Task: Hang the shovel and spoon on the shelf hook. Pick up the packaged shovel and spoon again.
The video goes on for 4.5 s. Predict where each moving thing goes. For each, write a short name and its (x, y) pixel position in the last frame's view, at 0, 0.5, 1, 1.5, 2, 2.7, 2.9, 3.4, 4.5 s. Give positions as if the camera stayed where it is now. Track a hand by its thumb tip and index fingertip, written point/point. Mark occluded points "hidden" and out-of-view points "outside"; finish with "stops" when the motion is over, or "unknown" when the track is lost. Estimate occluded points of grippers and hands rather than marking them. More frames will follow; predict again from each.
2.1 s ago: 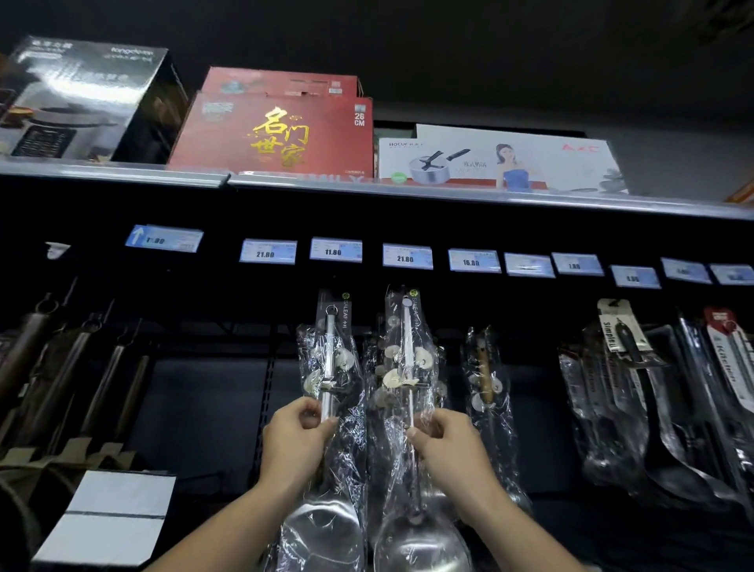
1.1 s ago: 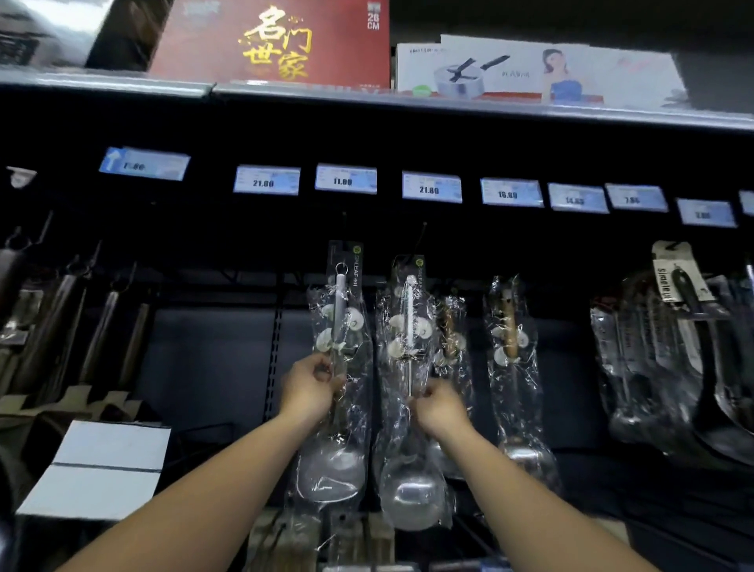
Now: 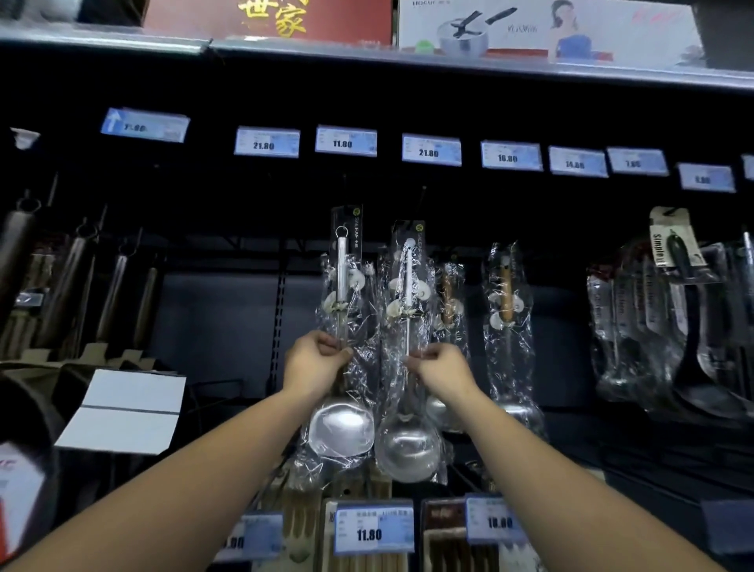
left hand: (353, 349)/(338, 347) (333, 362)/(316, 353) (386, 448)/(368, 414) outside unknown
right hand: (404, 358)/(416, 356) (424, 383)/(445, 372) (472, 476)/(487, 439) outside unknown

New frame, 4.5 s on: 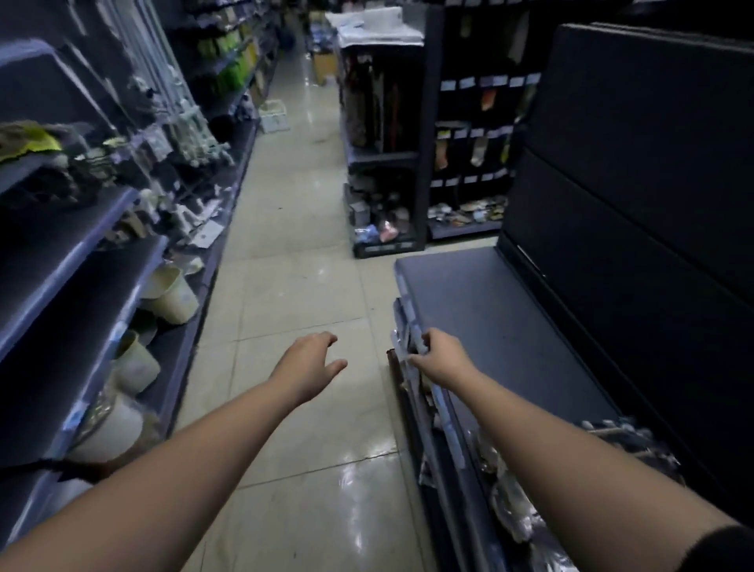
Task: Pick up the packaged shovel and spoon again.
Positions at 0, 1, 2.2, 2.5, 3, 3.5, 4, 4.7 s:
packaged steel spoon with dark label: outside outside (537, 428) (546, 409) (591, 450) outside outside hidden
packaged wide steel ladle: (567, 470) (567, 470) (567, 454) (578, 450) (635, 525) outside hidden hidden
left hand: (344, 360)/(332, 337) (549, 412)/(553, 404) (544, 429)/(545, 424) (550, 414)/(546, 405) (597, 453)/(594, 442) outside unknown
right hand: (410, 355)/(423, 352) (575, 453)/(600, 469) (554, 451)/(558, 458) (561, 441)/(571, 453) (615, 522)/(622, 533) outside unknown

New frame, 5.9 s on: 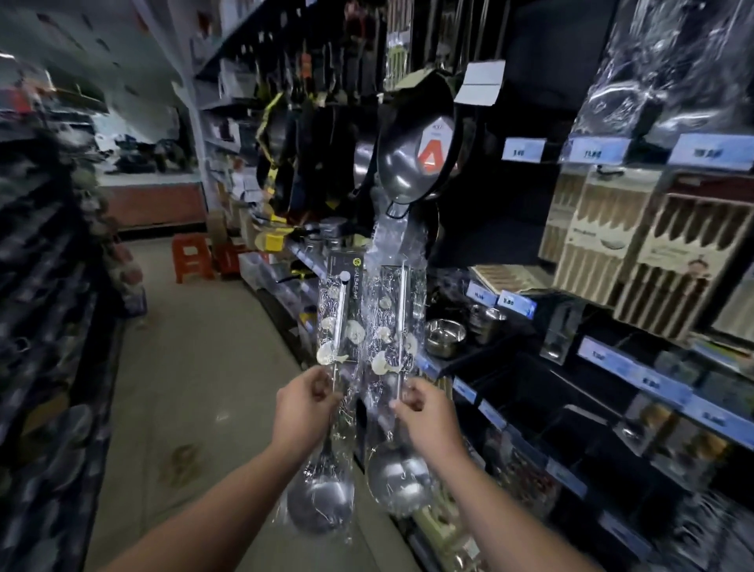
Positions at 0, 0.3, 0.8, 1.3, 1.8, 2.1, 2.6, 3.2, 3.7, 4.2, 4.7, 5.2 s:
packaged steel spoon with dark label: (332, 399) (357, 306) (362, 242) (357, 204) (426, 168) (531, 111) (648, 26) outside outside (685, 1) (697, 11) (690, 6)
packaged wide steel ladle: (398, 389) (407, 308) (414, 250) (408, 218) (520, 168) (671, 92) outside outside outside outside outside outside
left hand: (344, 396)/(335, 394) (362, 313)/(356, 312) (380, 254)/(376, 251) (393, 226)/(386, 221) (472, 187)/(464, 182) (575, 119)/(573, 104) (686, 28)/(681, 17) outside outside outside (727, 3)/outside (723, 0)/outside
right hand: (392, 401)/(402, 380) (402, 323)/(408, 314) (411, 263)/(423, 257) (415, 235)/(421, 233) (522, 186)/(552, 169) (661, 124)/(689, 106) outside outside outside outside outside outside

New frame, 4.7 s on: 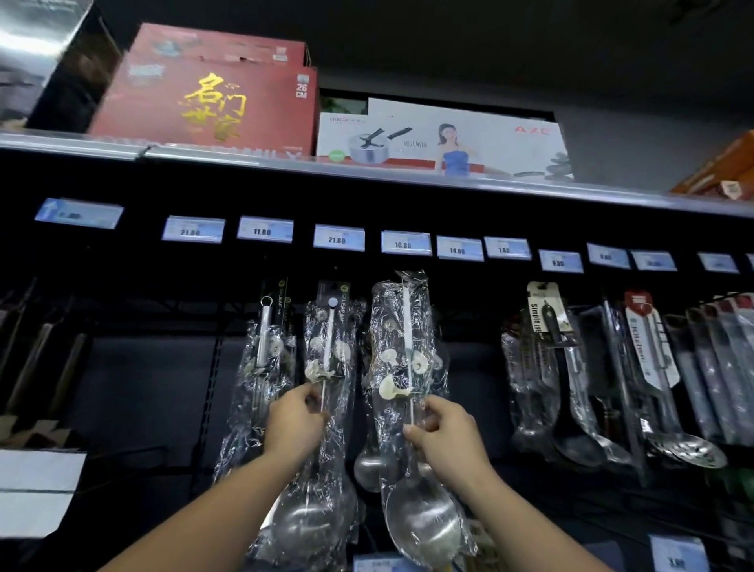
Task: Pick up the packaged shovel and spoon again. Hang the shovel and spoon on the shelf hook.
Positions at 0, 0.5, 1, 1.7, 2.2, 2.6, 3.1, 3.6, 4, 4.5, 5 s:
packaged wide steel ladle: (412, 419) (407, 403) (410, 398) (411, 401) (401, 402) (392, 395) (388, 396) (384, 394) (384, 394) (384, 394) hidden
left hand: (330, 410)/(322, 393) (328, 408)/(322, 400) (329, 412)/(323, 404) (331, 410)/(324, 400) (332, 407)/(318, 384) (329, 410)/(324, 387) (337, 418)/(324, 411) (336, 488)/(320, 467) outside unknown
right hand: (406, 428)/(416, 423) (401, 406)/(415, 370) (402, 402)/(420, 364) (407, 398)/(421, 365) (395, 403)/(407, 377) (387, 407)/(401, 378) (394, 418)/(400, 417) (413, 493)/(422, 467) outside unknown

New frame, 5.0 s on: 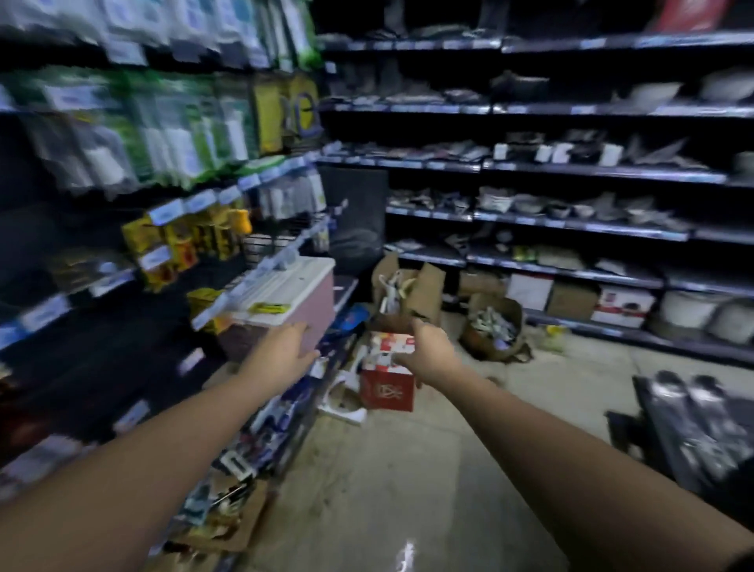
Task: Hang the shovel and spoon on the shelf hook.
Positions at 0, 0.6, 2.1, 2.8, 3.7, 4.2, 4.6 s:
packaged wooden-handled spatula: (687, 430) (687, 430) (687, 430) (687, 430) (711, 443) (712, 428) (644, 390)
packaged wooden-handled ladle: (728, 427) (728, 427) (728, 427) (728, 427) (690, 419) (693, 391) (621, 340)
left hand: (320, 350)/(309, 327) (491, 264)/(484, 251) outside (742, 424)/(750, 429) (723, 434)/(726, 429) (720, 413)/(725, 413) (648, 370)/(655, 370)
right hand: (394, 357)/(409, 339) (515, 280)/(526, 271) outside (693, 412)/(682, 423) (680, 422)/(678, 414) (681, 398)/(677, 386) (612, 354)/(612, 341)

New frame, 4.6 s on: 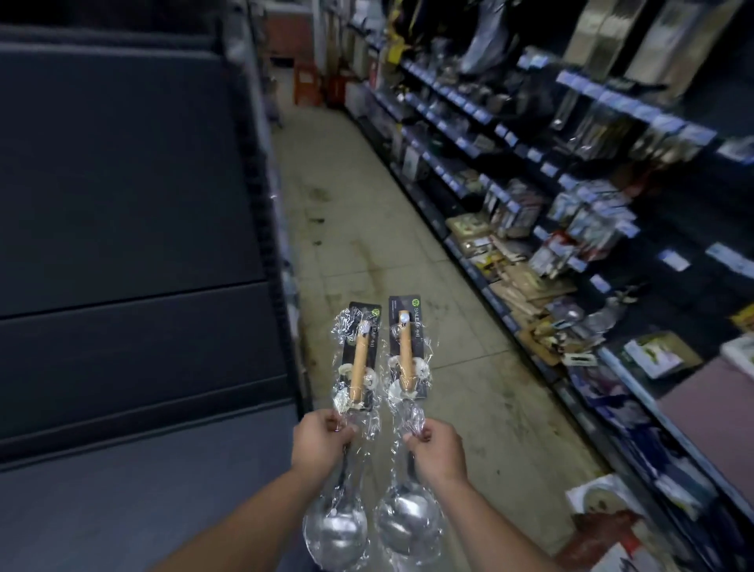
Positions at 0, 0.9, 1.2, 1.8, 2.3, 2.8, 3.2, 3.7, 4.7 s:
packaged wooden-handled spatula: (349, 434) (508, 207) (503, 139) (509, 73) (518, 33) outside outside outside outside
packaged wooden-handled ladle: (409, 429) (560, 199) (545, 132) (543, 59) (545, 20) outside outside outside outside
left hand: (357, 431)/(349, 436) (514, 205)/(509, 207) (508, 139)/(504, 139) (514, 70)/(508, 72) (524, 30)/(516, 31) outside outside outside outside
right hand: (406, 435)/(415, 447) (546, 217)/(554, 222) (536, 147)/(540, 149) (537, 73)/(540, 77) (546, 35)/(547, 36) outside outside outside outside

